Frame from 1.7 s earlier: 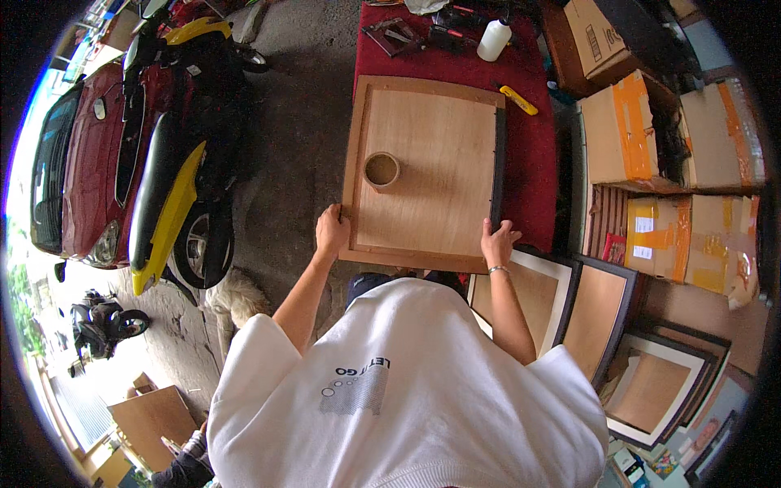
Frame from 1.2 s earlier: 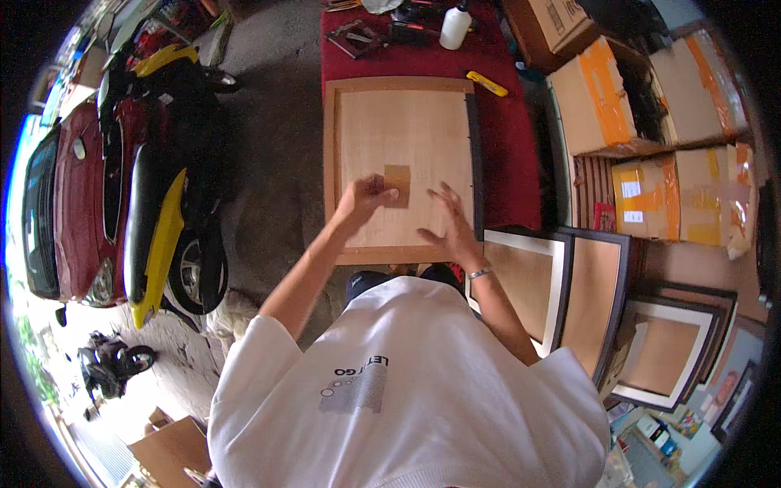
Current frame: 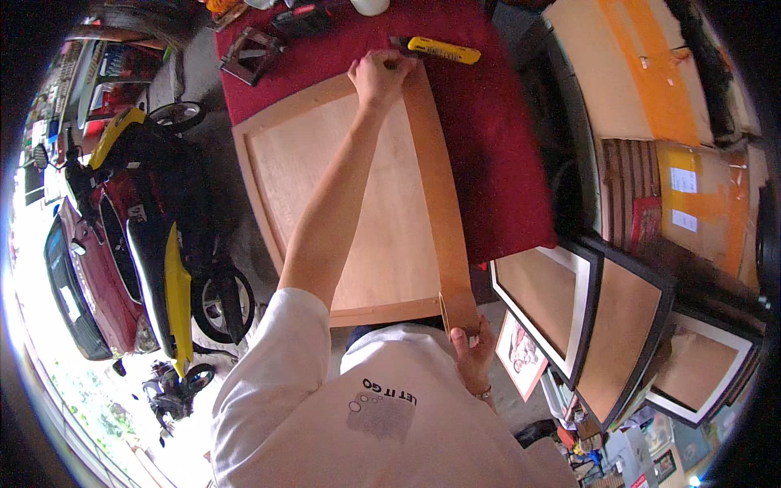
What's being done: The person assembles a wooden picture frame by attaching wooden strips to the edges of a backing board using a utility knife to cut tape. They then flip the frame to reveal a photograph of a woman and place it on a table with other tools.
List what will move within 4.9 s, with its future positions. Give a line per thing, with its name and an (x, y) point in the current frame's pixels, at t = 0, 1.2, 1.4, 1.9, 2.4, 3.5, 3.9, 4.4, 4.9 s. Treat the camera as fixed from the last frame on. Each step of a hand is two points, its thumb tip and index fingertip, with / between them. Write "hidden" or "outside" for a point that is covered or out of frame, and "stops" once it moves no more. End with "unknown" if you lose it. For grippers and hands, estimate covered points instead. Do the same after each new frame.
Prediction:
brown tape roll: (461, 325) (461, 317) (461, 336) (463, 330) (460, 324) (462, 303) (462, 307) (450, 312) (448, 309)
left hand: (412, 61)/(403, 62) (414, 66)/(418, 47) (399, 58)/(407, 45) (391, 64)/(401, 43) (398, 57)/(408, 41) (462, 284)/(468, 250) (436, 300)/(453, 298) (417, 298)/(431, 297) (416, 294)/(431, 286)
right hand: (450, 329)/(460, 326) (452, 319)/(460, 321) (453, 339)/(460, 345) (458, 327)/(465, 338) (458, 316)/(463, 330) (487, 301)/(488, 301) (465, 234)/(481, 238) (405, 69)/(429, 74) (419, 91)/(439, 96)

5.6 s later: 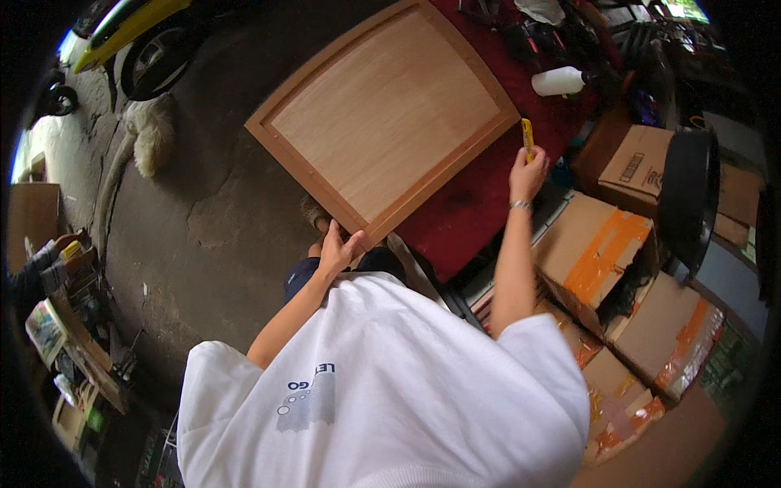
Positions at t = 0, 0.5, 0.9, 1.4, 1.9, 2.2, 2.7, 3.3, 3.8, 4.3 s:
brown tape roll: (352, 250) (360, 251) (358, 241) (363, 244) (362, 242) (362, 243) (361, 243) (354, 264) (364, 247) (333, 240)
yellow utility knife: (528, 138) (527, 163) (372, 246) (373, 249) (374, 249) (373, 250) (372, 250) (384, 240) (380, 242) (520, 132)
left hand: (363, 232)/(346, 218) (360, 227)/(349, 218) (364, 244)/(339, 214) (364, 244)/(347, 214) (365, 243)/(348, 214) (364, 243)/(347, 213) (363, 243)/(346, 213) (361, 259)/(355, 230) (368, 232)/(364, 231) (327, 203)/(321, 194)
right hand: (523, 147)/(532, 149) (515, 168)/(530, 158) (369, 252)/(371, 231) (374, 253)/(374, 234) (375, 253)/(375, 234) (375, 254)/(374, 234) (375, 254)/(375, 235) (385, 240)/(384, 220) (386, 245)/(385, 224) (509, 127)/(518, 126)

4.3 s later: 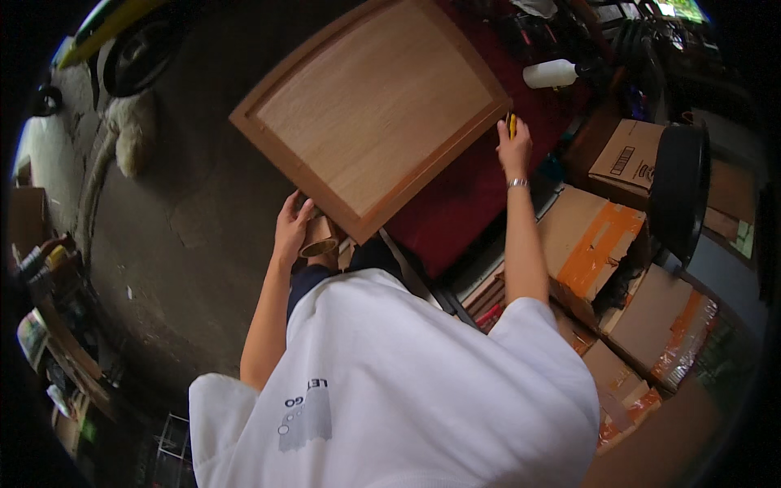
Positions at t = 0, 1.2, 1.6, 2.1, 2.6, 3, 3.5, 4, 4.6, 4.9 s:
brown tape roll: (318, 237) (335, 90) stops
yellow utility knife: (511, 126) (509, 149) (532, 164) (536, 126) stops
left hand: (312, 198)/(306, 189) (368, 157)/(371, 136) (404, 193)/(405, 177) (445, 169)/(447, 154) (484, 149)/(484, 144) (484, 145)/(482, 140) (489, 143)/(478, 138) (487, 145)/(476, 134) (486, 147)/(481, 143) (485, 146)/(480, 139)
right hand: (500, 120)/(509, 120) (496, 158)/(503, 145) (518, 167)/(528, 154) (507, 139)/(504, 130) (504, 143)/(502, 137) (499, 139)/(501, 138) (493, 139)/(498, 134) (493, 142)/(499, 132) (492, 139)/(500, 136) (494, 143)/(502, 140)

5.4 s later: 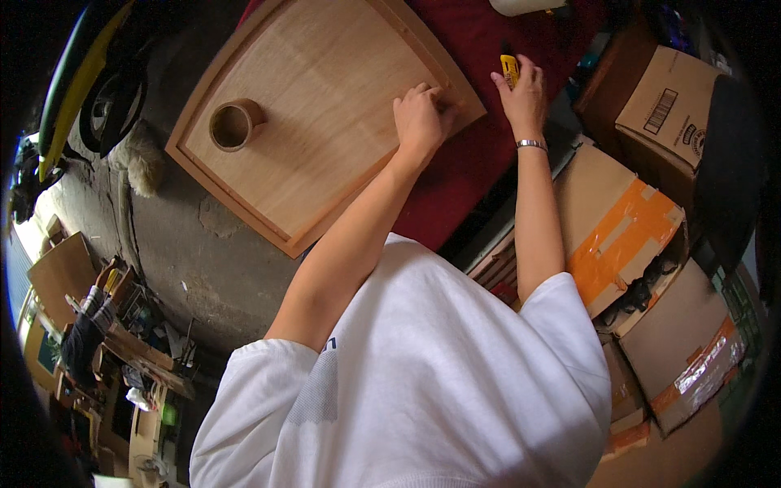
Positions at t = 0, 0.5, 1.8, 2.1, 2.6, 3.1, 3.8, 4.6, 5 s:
yellow utility knife: (510, 72) (477, 119) (514, 80) stops
left hand: (455, 107)/(448, 101) (453, 108)/(446, 99) (374, 185)/(376, 173) (338, 181)/(331, 146) (334, 165)/(334, 141) (340, 161)/(340, 136) (334, 169)/(334, 142) (390, 160)/(376, 116) (396, 148)/(377, 98)
right hand: (502, 70)/(520, 57) (474, 122)/(482, 111) (483, 123)/(472, 111) (477, 121)/(472, 110) (384, 181)/(382, 176) (305, 246)/(305, 243) (428, 155)/(431, 132) (461, 111)/(462, 96) (478, 114)/(488, 103)

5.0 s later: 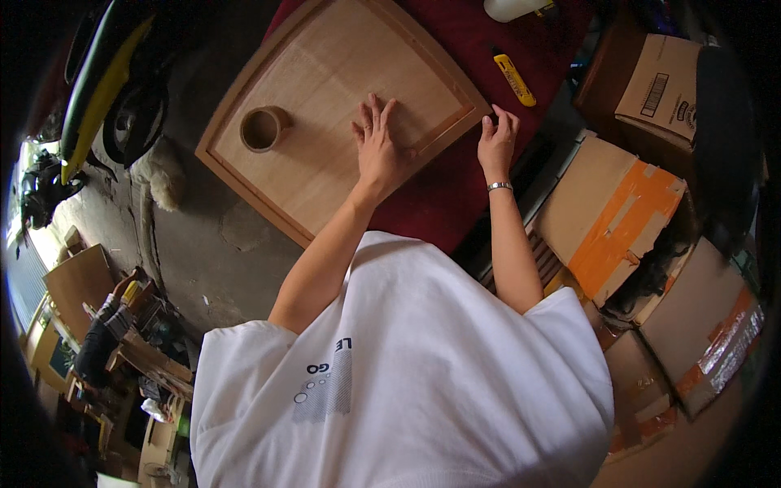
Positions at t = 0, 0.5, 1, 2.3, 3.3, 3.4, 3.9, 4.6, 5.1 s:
left hand: (413, 151)/(393, 105) (454, 117)/(429, 63) (466, 100)/(457, 31) (378, 183)/(382, 132) (344, 216)/(358, 177) (345, 222)/(359, 185) (314, 230)/(283, 216) (332, 228)/(319, 221) (329, 233)/(314, 227)
right hand: (486, 116)/(494, 105) (481, 117)/(490, 107) (480, 115)/(490, 105) (448, 128)/(465, 129) (452, 125)/(468, 125) (451, 125)/(467, 125) (427, 132)/(457, 140) (439, 116)/(488, 131) (473, 85)/(516, 103)

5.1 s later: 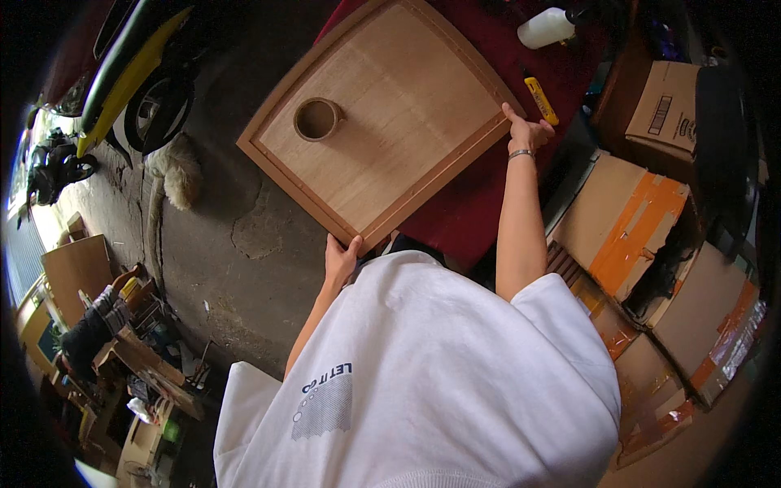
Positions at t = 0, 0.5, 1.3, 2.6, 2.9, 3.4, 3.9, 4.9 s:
wooden picture frame: (377, 122) (377, 122) (383, 119) (486, 23) (524, 26) (524, 34) (286, 118) (388, 133)
left hand: (358, 235)/(342, 229) (359, 239)/(340, 236) (335, 226)/(350, 225) (472, 393)/(501, 232) (395, 257)/(413, 198) (259, 172)/(315, 119) (187, 156)/(199, 143) (317, 32)/(307, 39)
right hand: (505, 104)/(540, 123) (486, 124)/(512, 115) (344, 147)/(326, 123) (533, 185)/(558, 155) (614, 160)/(635, 140) (601, 180)/(626, 156) (316, 206)/(340, 155) (449, 250)/(450, 248)

